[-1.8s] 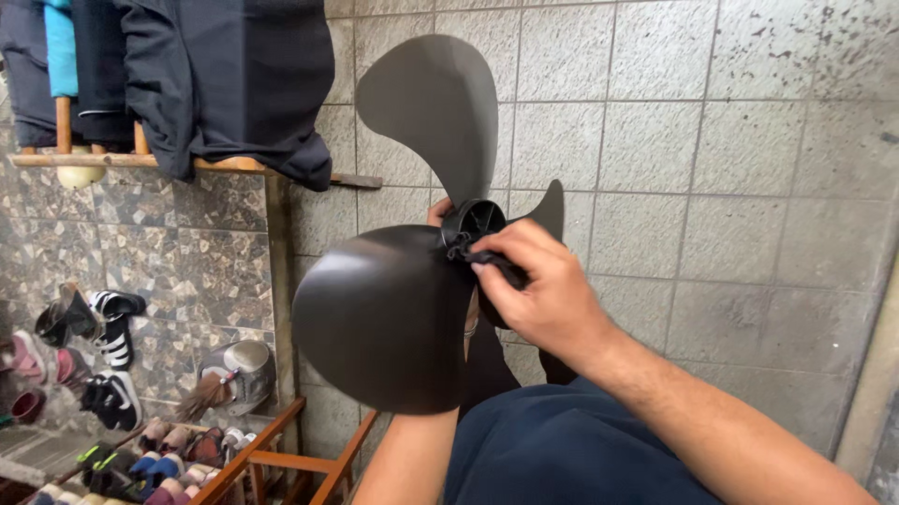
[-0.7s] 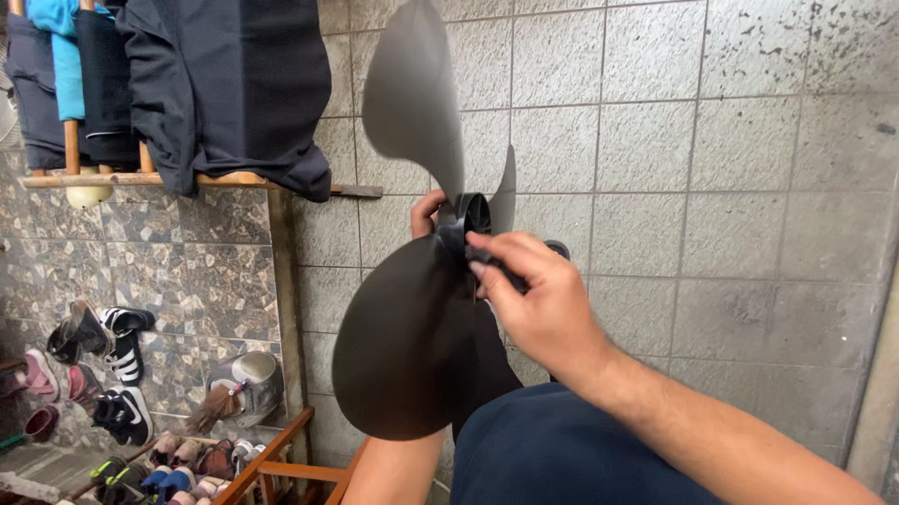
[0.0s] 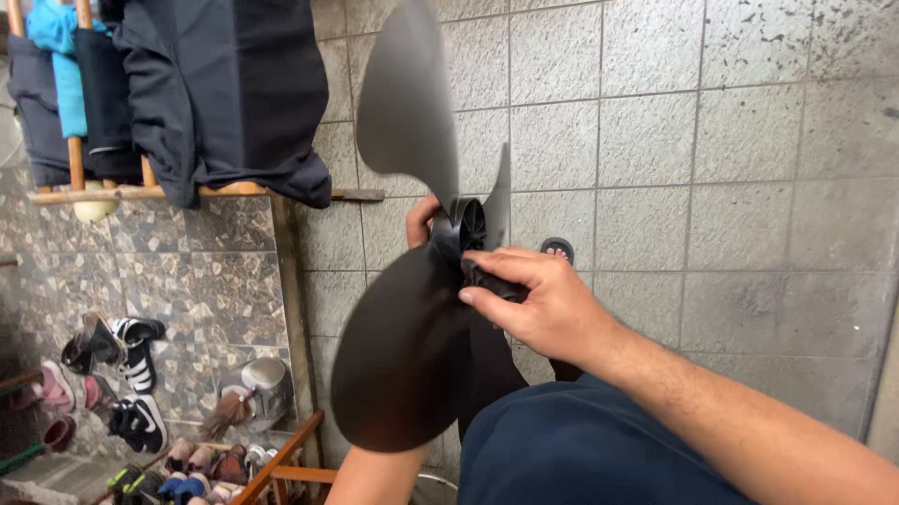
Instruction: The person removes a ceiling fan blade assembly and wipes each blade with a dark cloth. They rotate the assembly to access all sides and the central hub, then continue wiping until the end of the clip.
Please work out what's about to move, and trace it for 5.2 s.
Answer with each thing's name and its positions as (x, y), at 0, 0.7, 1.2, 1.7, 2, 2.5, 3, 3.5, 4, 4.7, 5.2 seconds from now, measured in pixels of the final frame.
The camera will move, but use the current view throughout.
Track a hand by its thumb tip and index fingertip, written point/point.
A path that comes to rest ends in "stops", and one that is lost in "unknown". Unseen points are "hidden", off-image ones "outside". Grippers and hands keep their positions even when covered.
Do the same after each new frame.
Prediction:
black three-blade fan propeller: (461, 230) (427, 246) (453, 247) (459, 262) (414, 282) (399, 255) (409, 244) (416, 263) (403, 301) (333, 402) hidden
small dark cloth: (492, 279) (541, 300) (489, 287) (490, 293) (539, 256) (486, 291) (481, 266) (477, 246) (437, 319) (290, 502) outside
left hand: (447, 228)/(431, 199) (418, 238)/(415, 206) (422, 247)/(431, 212) (431, 252)/(450, 219) (401, 296)/(379, 261) (381, 252)/(407, 232) (384, 257)/(404, 241) (395, 266)/(417, 246) (368, 343)/(389, 318) (323, 411)/(338, 392) unknown
right hand: (466, 290)/(460, 259) (519, 299)/(500, 284) (476, 297)/(452, 266) (477, 304)/(457, 282) (531, 270)/(505, 246) (510, 292)/(482, 270) (510, 277)/(487, 257) (500, 276)/(489, 262) (457, 346)/(443, 324) outside outside

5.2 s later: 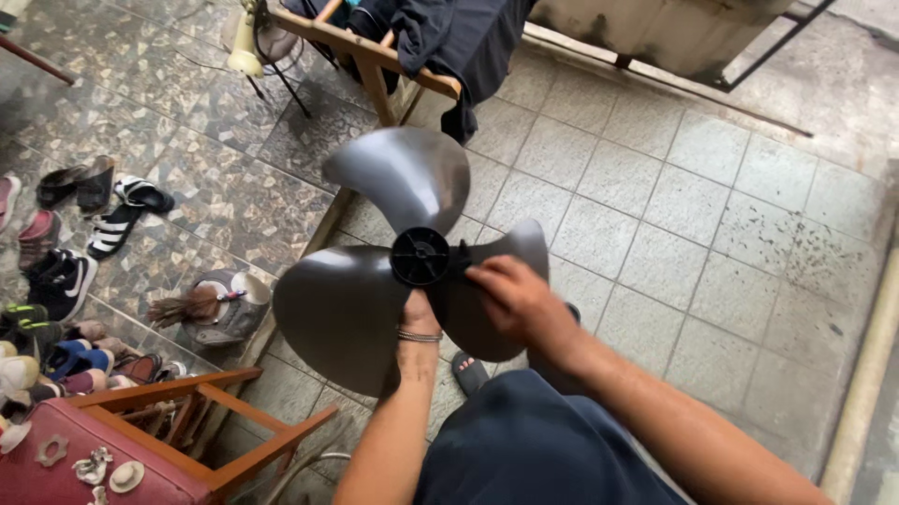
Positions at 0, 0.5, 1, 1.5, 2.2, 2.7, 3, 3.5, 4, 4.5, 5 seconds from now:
black three-blade fan propeller: hidden hidden hidden hidden hidden hidden hidden (441, 269) (465, 267) (485, 248) (474, 237)
small dark cloth: (465, 260) (520, 227) (476, 243) (533, 259) (517, 238) (476, 295) (496, 299) (464, 251) (469, 143) (466, 126) (567, 88)
right hand: (489, 285)/(477, 261) (517, 250)/(509, 235) (492, 274)/(483, 256) (540, 286)/(534, 270) (528, 270)/(524, 246) (501, 329)/(479, 312) (511, 335)/(499, 318) (504, 270)/(474, 249) (468, 164)/(456, 152) (493, 143)/(471, 129) (583, 112)/(577, 86)

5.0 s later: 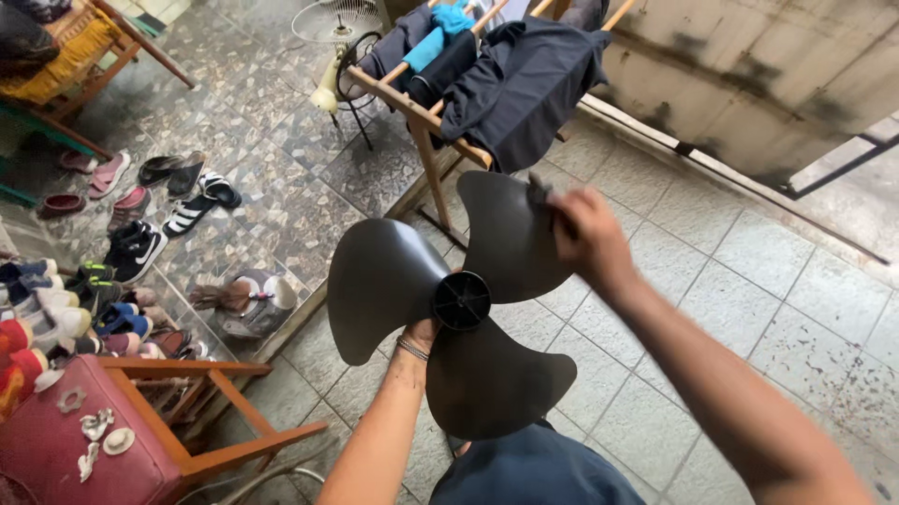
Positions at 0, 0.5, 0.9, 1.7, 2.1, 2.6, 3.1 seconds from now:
black three-blade fan propeller: (461, 300) (495, 279) (568, 254) (605, 243) (558, 222) (547, 240) (544, 235)
small dark cloth: (542, 196) (662, 231) (599, 257) hidden hidden hidden hidden
left hand: (434, 280)/(456, 274) (487, 268)/(501, 263) (554, 260)/(554, 257) (505, 208)/(487, 199) (530, 215)/(539, 233) (532, 232)/(529, 247) (535, 228)/(535, 235)
right hand: (555, 219)/(550, 197) (673, 234)/(669, 226) (581, 273)/(598, 232) (624, 249)/(616, 260) (577, 232)/(559, 241) (577, 266)/(566, 270) (587, 225)/(597, 206)

